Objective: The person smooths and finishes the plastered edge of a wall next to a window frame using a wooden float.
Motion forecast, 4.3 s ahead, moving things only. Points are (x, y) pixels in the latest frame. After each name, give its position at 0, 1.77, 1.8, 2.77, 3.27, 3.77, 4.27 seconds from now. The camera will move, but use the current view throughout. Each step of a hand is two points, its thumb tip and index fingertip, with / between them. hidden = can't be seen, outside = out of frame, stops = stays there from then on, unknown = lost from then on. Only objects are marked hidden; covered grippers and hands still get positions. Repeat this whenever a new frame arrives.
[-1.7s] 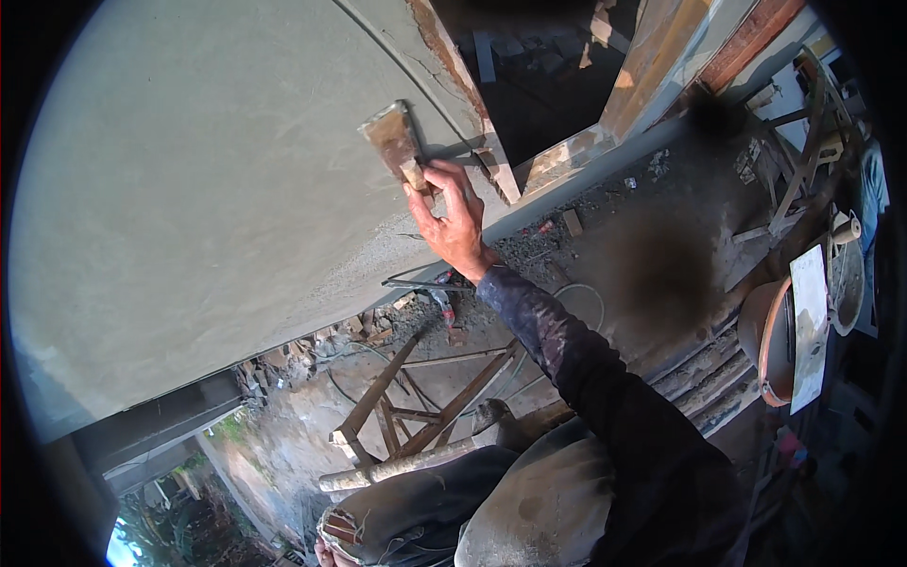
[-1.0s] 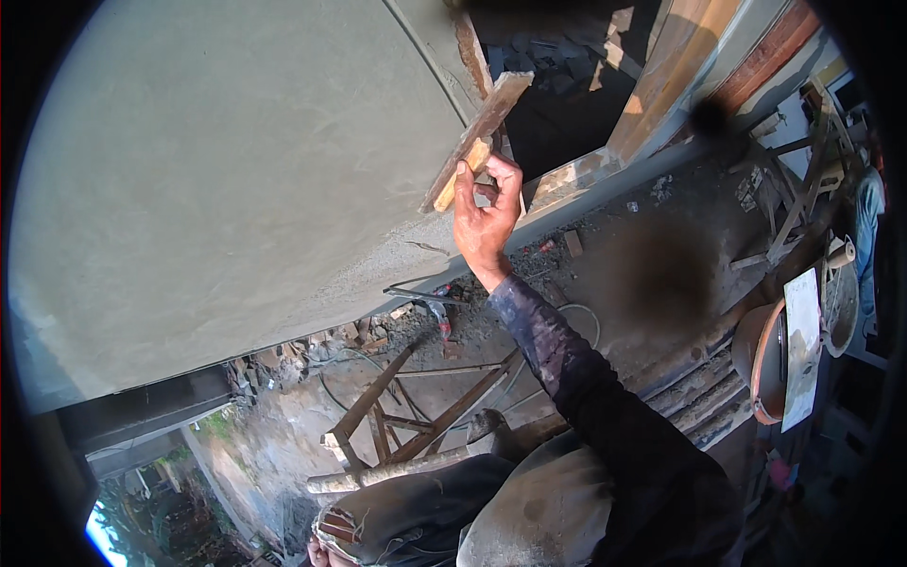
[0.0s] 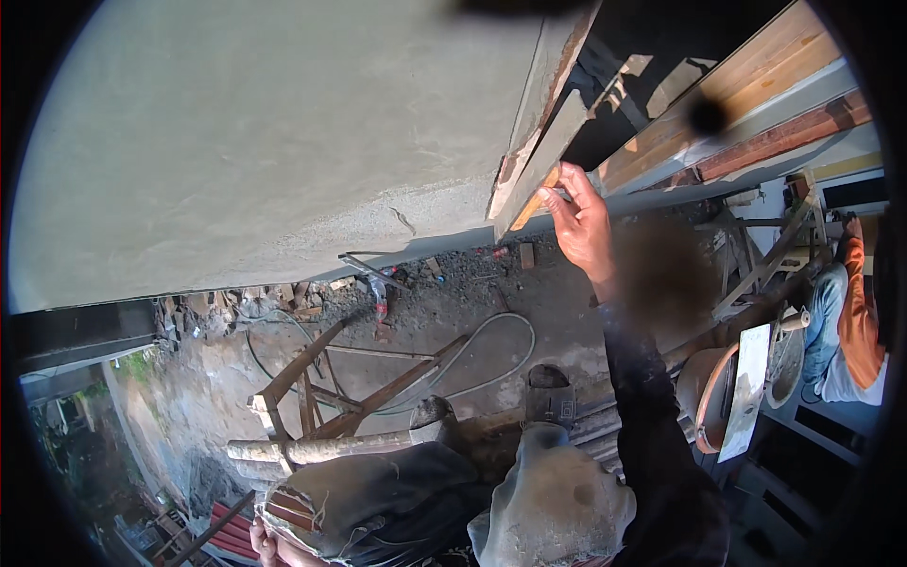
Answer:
wooden plastering float: (540, 166) (581, 84) (588, 89) (434, 174) (486, 145) (449, 106) (548, 103)
right hand: (534, 186)/(538, 160) (586, 89)/(594, 49) (588, 94)/(597, 52) (447, 195)/(461, 182) (450, 171)/(478, 161) (427, 147)/(454, 134) (554, 128)/(558, 102)

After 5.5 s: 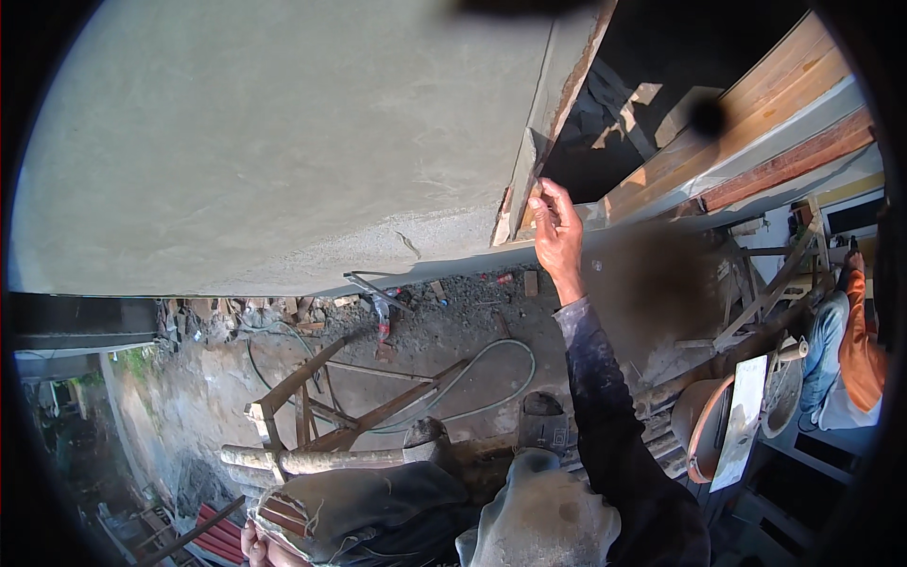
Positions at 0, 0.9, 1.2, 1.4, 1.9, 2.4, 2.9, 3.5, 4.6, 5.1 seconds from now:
wooden plastering float: (527, 181) (506, 213) (431, 186) (458, 196) (512, 165) (505, 149) (479, 132) (508, 83) (564, 81) (533, 166)
left hand: outside/(268, 566) (250, 563)/(220, 520) (241, 561)/(213, 515) stops
right hand: (532, 194)/(537, 176) (495, 225)/(512, 215) (454, 213)/(468, 200) (458, 219)/(476, 208) (489, 187)/(517, 182) (489, 175)/(515, 166) (452, 162)/(485, 150) (482, 122)/(518, 112) (577, 98)/(583, 70) (542, 179)/(546, 161)

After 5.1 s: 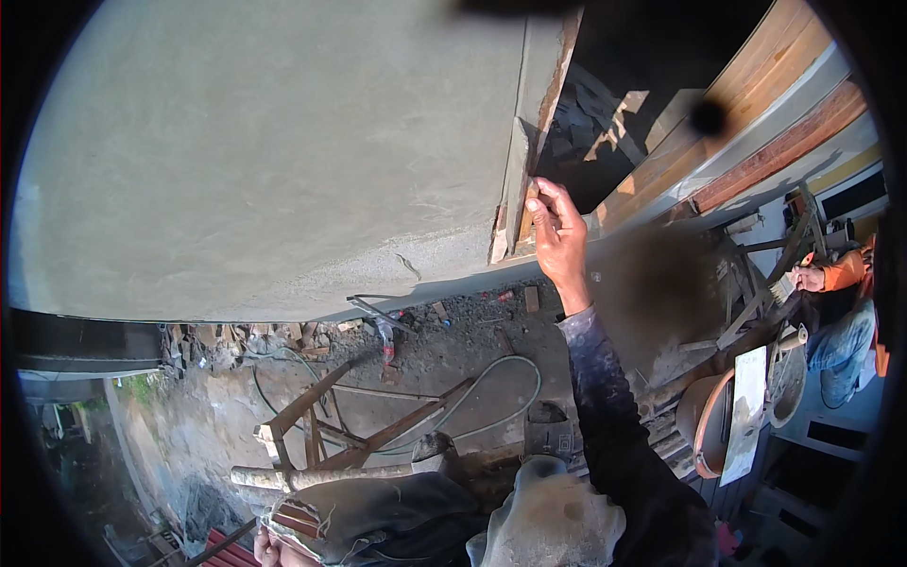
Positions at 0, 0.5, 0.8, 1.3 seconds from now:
wooden plastering float: (520, 184) (507, 235) (514, 239) (423, 219)
left hand: outside outside/(244, 539) outside/(243, 542) outside/(238, 532)
right hand: (529, 197)/(532, 179) (517, 240)/(519, 226) (514, 255)/(523, 244) (440, 239)/(447, 224)

